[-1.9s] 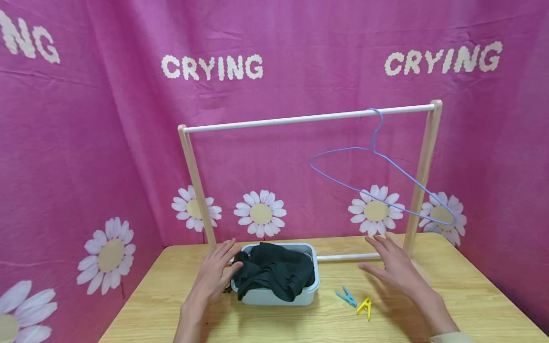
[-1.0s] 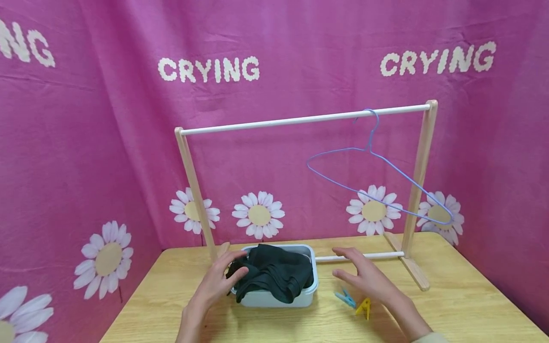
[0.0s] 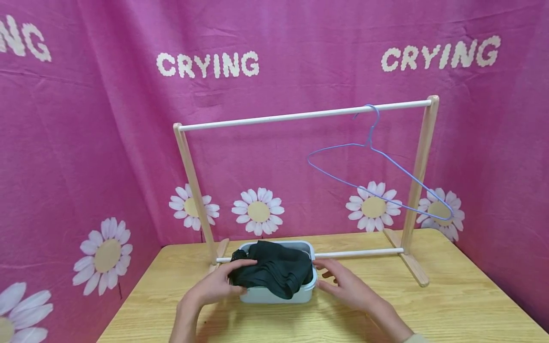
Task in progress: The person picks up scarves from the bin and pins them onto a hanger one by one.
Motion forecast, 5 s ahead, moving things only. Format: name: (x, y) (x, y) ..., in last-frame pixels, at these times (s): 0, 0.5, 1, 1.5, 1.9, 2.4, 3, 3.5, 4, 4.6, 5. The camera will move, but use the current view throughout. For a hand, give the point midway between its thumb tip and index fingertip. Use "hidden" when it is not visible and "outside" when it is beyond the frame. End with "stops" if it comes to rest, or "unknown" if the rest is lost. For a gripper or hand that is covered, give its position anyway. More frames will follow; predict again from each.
left hand: (257, 272) (260, 253) (275, 264) (267, 270) (266, 246) (266, 249) (281, 264) (274, 271) (253, 270) (252, 265) (259, 258)

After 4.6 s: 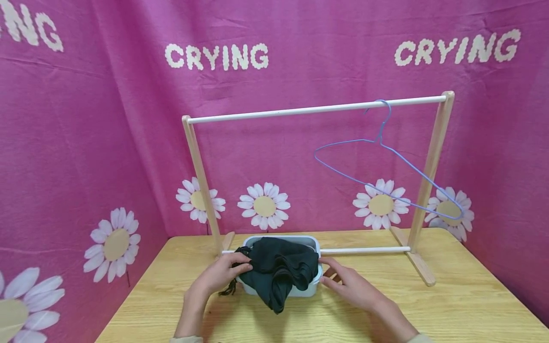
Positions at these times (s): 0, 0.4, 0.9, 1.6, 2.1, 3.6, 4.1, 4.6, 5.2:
dark green fringed scarf: (280, 268) (282, 274) (283, 276) (285, 272) (284, 259) (283, 261) (276, 242) (275, 264) (276, 261)
left hand: (258, 260) (265, 254) (273, 293) (274, 272) (267, 246) (274, 265) (259, 208) (270, 244) (265, 237)

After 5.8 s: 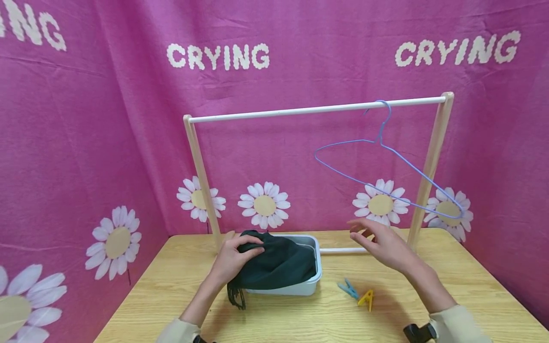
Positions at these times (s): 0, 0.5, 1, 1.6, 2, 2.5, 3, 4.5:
dark green fringed scarf: (274, 263) (275, 264) (276, 266) (276, 267) (276, 267) (275, 266) (275, 250) (281, 237)
blue wire hanger: (383, 169) (383, 169) (383, 169) (381, 170) (378, 171) (373, 172) (370, 173) (316, 193)
left hand: (267, 242) (266, 246) (266, 250) (267, 251) (267, 250) (267, 246) (268, 219) (277, 166)
right hand: (348, 229) (369, 207) (396, 197) (425, 191) (423, 201) (418, 198) (414, 201) (378, 219)

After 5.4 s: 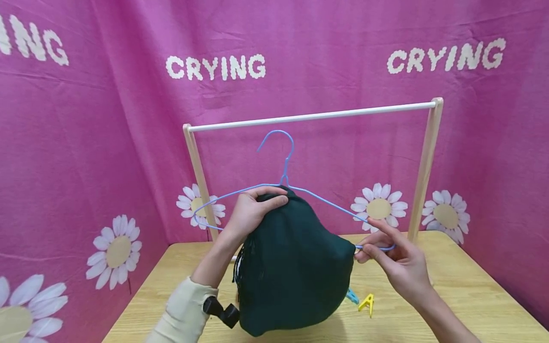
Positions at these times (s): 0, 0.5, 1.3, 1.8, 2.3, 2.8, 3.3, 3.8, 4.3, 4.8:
dark green fringed scarf: (293, 267) (285, 252) (298, 290) (313, 285) (308, 281) (314, 287) (309, 290) (322, 287) (332, 279) (334, 274)
blue wire hanger: (287, 206) (274, 233) (286, 227) (300, 217) (294, 215) (304, 217) (313, 218) (304, 213) (323, 203) (324, 196)
left hand: (289, 193) (265, 165) (278, 232) (296, 246) (292, 252) (307, 250) (299, 255) (308, 252) (276, 237) (255, 197)
right hand: (367, 233) (361, 246) (373, 230) (388, 222) (377, 226) (372, 228) (389, 223) (380, 221) (398, 215) (400, 204)

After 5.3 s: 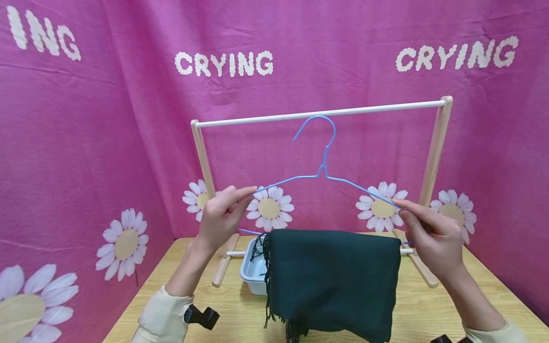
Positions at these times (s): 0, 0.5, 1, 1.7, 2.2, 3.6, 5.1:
dark green fringed scarf: (332, 282) (314, 277) (310, 282) (306, 282) (307, 284) (317, 286) (340, 299)
blue wire hanger: (323, 200) (300, 208) (294, 216) (287, 219) (289, 221) (305, 224) (325, 229)
yellow clothespin: (373, 301) (373, 301) (373, 301) (373, 301) (373, 310) (406, 246) (401, 244)
left hand: (259, 196) (240, 210) (232, 220) (229, 226) (231, 226) (244, 230) (261, 234)
right hand: (396, 207) (385, 211) (388, 246) (373, 288) (376, 304) (403, 243) (401, 240)

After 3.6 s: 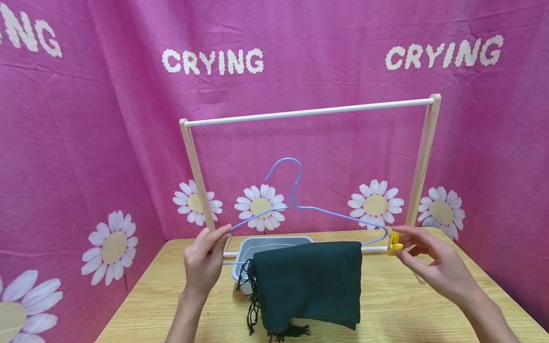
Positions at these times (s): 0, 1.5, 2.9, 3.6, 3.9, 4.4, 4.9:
dark green fringed scarf: (308, 285) (330, 298) (324, 290) (326, 289) (324, 288) (328, 300) (322, 290)
blue wire hanger: (296, 223) (315, 228) (326, 230) (331, 231) (327, 230) (325, 233) (320, 228)
yellow clothespin: (395, 244) (389, 242) (381, 243) (381, 240) (384, 240) (387, 250) (382, 243)
left hand: (234, 231) (251, 235) (254, 242) (258, 248) (255, 247) (251, 245) (251, 241)
right hand: (393, 241) (390, 237) (386, 237) (383, 237) (386, 236) (387, 239) (380, 238)

